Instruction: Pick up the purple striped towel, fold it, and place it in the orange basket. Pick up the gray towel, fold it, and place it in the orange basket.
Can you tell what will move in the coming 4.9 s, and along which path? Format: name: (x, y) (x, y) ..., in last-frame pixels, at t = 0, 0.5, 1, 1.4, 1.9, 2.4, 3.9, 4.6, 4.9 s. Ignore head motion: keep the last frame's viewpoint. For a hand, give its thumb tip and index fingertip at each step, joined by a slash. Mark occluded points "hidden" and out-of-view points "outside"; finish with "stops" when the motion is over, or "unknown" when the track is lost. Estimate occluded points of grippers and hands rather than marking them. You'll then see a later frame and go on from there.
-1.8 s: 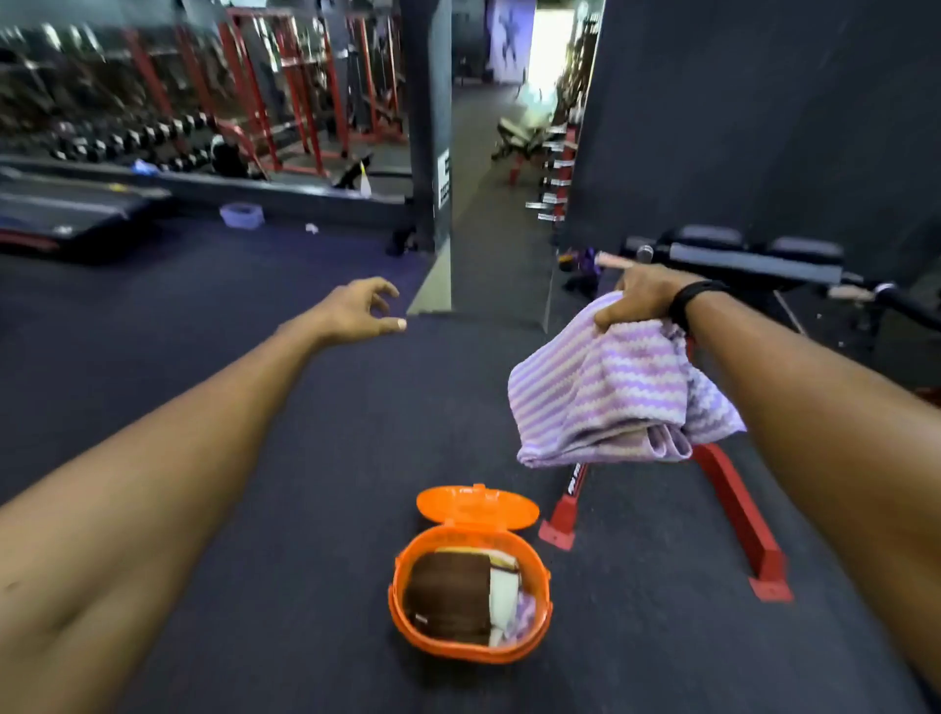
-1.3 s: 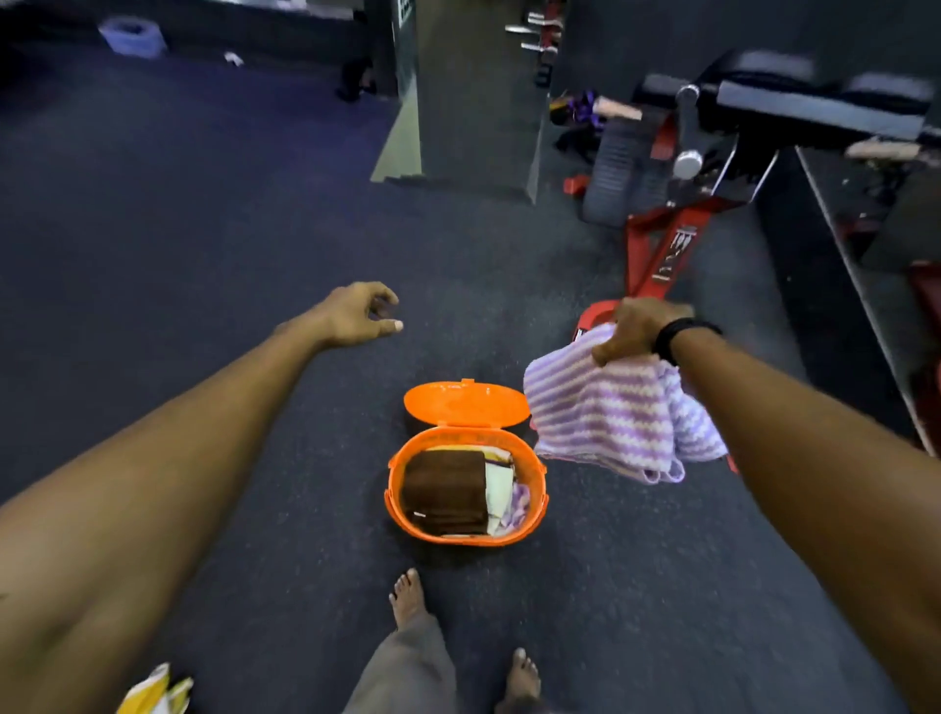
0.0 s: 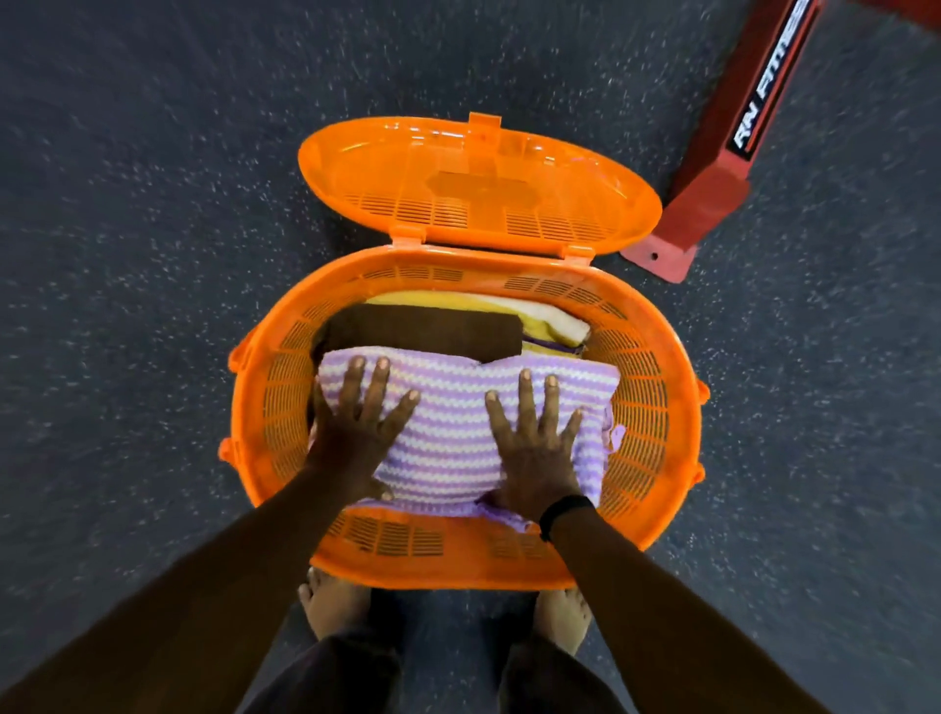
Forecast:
purple striped towel: (460, 433) (474, 450) stops
left hand: (379, 512)/(411, 383) (398, 379)/(390, 148) unknown
right hand: (488, 509)/(492, 393) (747, 382)/(779, 121) unknown

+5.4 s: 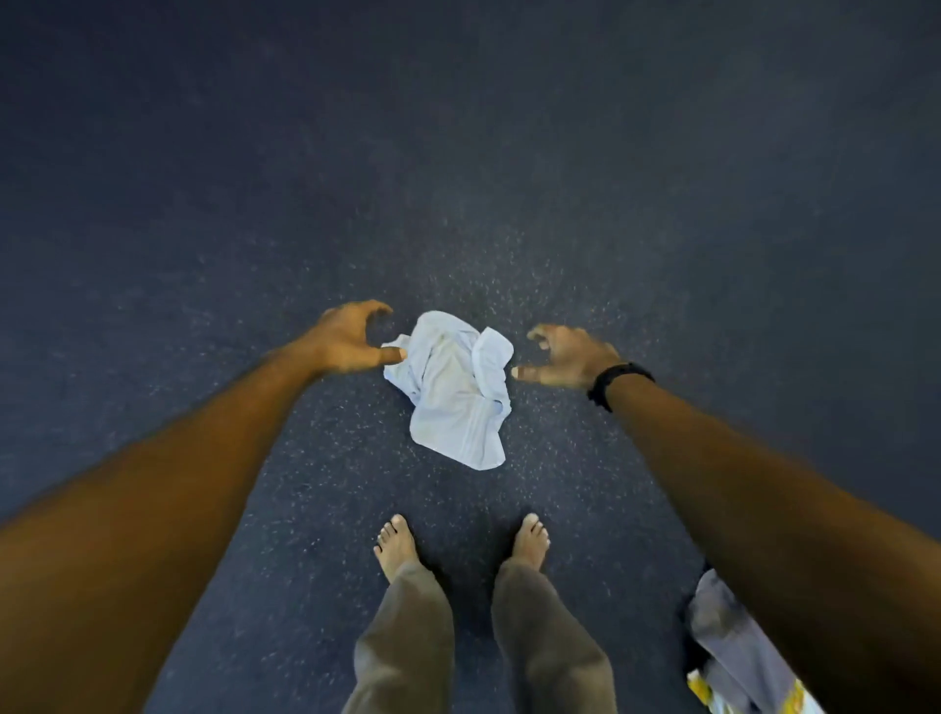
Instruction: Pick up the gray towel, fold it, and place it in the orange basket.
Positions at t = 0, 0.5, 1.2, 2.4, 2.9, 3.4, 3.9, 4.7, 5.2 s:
light gray towel: (454, 387) (454, 387) (466, 363) hidden hidden hidden hidden hidden hidden
left hand: (407, 354)/(388, 310) (437, 413)/(426, 387) (455, 361)/(446, 330) unknown
right hand: (511, 370)/(531, 336) (492, 438)/(503, 423) (515, 358)/(508, 356) unknown

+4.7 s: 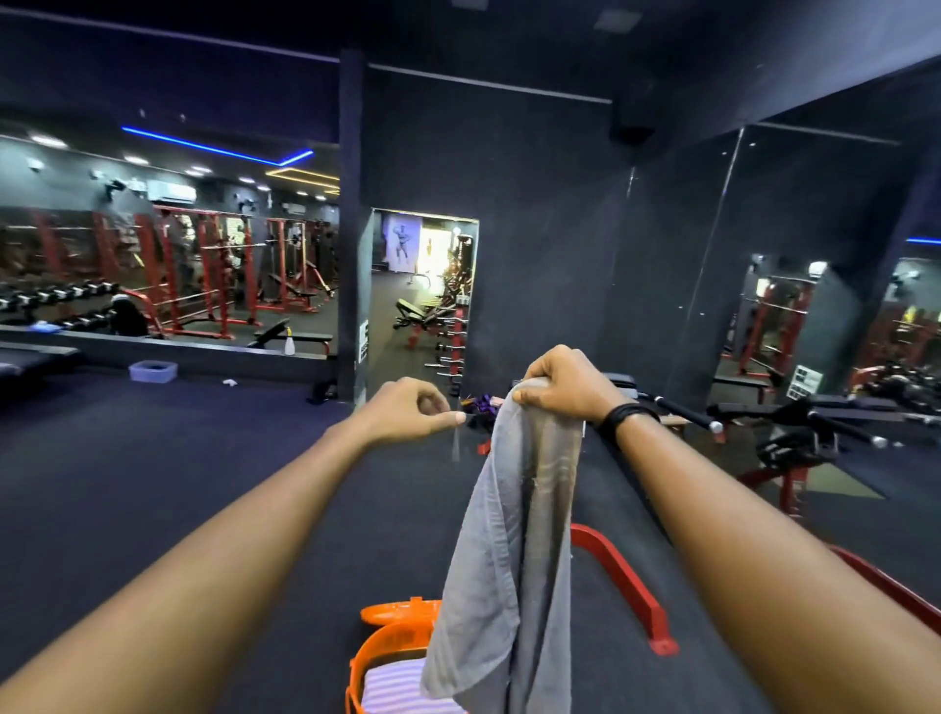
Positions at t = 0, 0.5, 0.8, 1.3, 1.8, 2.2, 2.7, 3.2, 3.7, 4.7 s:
light gray towel: (512, 559) (480, 429) (483, 419) (480, 400) (455, 402) (444, 406) (442, 399) (449, 389) (438, 389) (457, 368)
left hand: (470, 416)/(451, 418) (432, 386)/(430, 392) (468, 339)/(465, 350) (412, 375)/(407, 376) (411, 343)/(405, 349) (449, 335)/(443, 336) (463, 337)/(458, 327) (442, 326)/(447, 322) (399, 307)/(402, 309) (431, 326)/(425, 327)
right hand: (518, 393)/(527, 399) (521, 315)/(524, 320) (489, 343)/(491, 337) (482, 320)/(485, 328) (495, 326)/(494, 324) (458, 329)/(464, 326) (459, 332)/(462, 323) (452, 336)/(451, 333) (483, 347)/(494, 346) (494, 332)/(496, 343)

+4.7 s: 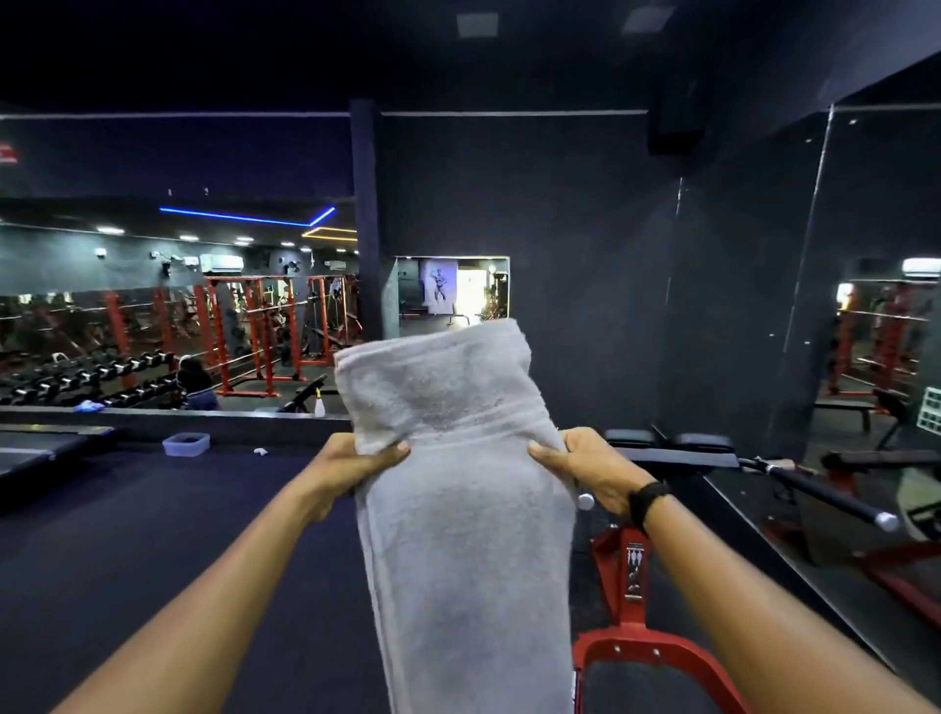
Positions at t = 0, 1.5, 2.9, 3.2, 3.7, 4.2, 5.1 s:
light gray towel: (463, 523) (474, 541) (426, 518) (426, 523) (432, 562) (445, 499) (446, 541)
left hand: (412, 449)/(406, 446) (417, 494)/(413, 483) (370, 397)/(369, 382) (362, 393)/(355, 380) (373, 438)/(341, 437) (411, 479)/(407, 454) (381, 472)/(379, 471)
right hand: (527, 447)/(532, 464) (532, 480)/(531, 484) (501, 411)/(493, 392) (501, 398)/(500, 386) (510, 446)/(538, 432) (505, 467)/(499, 447) (506, 474)/(500, 460)

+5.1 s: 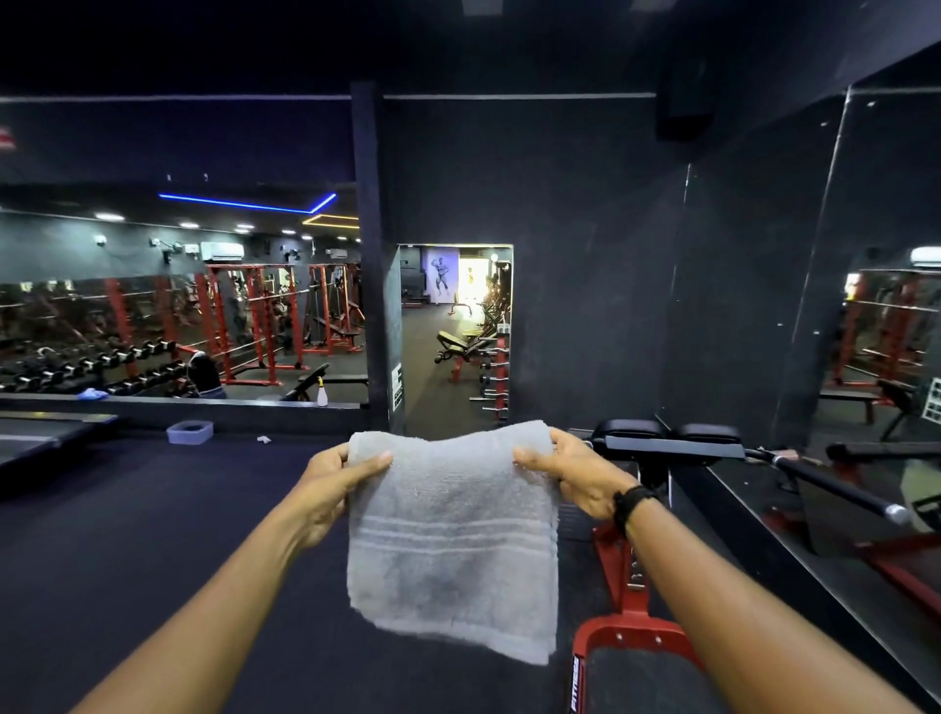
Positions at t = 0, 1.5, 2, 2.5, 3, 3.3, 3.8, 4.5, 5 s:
light gray towel: (456, 533) (459, 534) (478, 514) (461, 484) (475, 451) (506, 533) (535, 713) outside outside
left hand: (388, 463)/(386, 461) (411, 461)/(395, 455) (453, 399)/(448, 416) (415, 392)/(426, 395) (389, 448)/(372, 440) (393, 515)/(378, 497) (392, 691)/(384, 670) outside outside
right hand: (516, 465)/(510, 451) (508, 447)/(531, 444) (451, 447)/(435, 425) (471, 530)/(459, 473) (528, 440)/(535, 419) (519, 493)/(528, 477) (541, 674)/(557, 655) outside outside

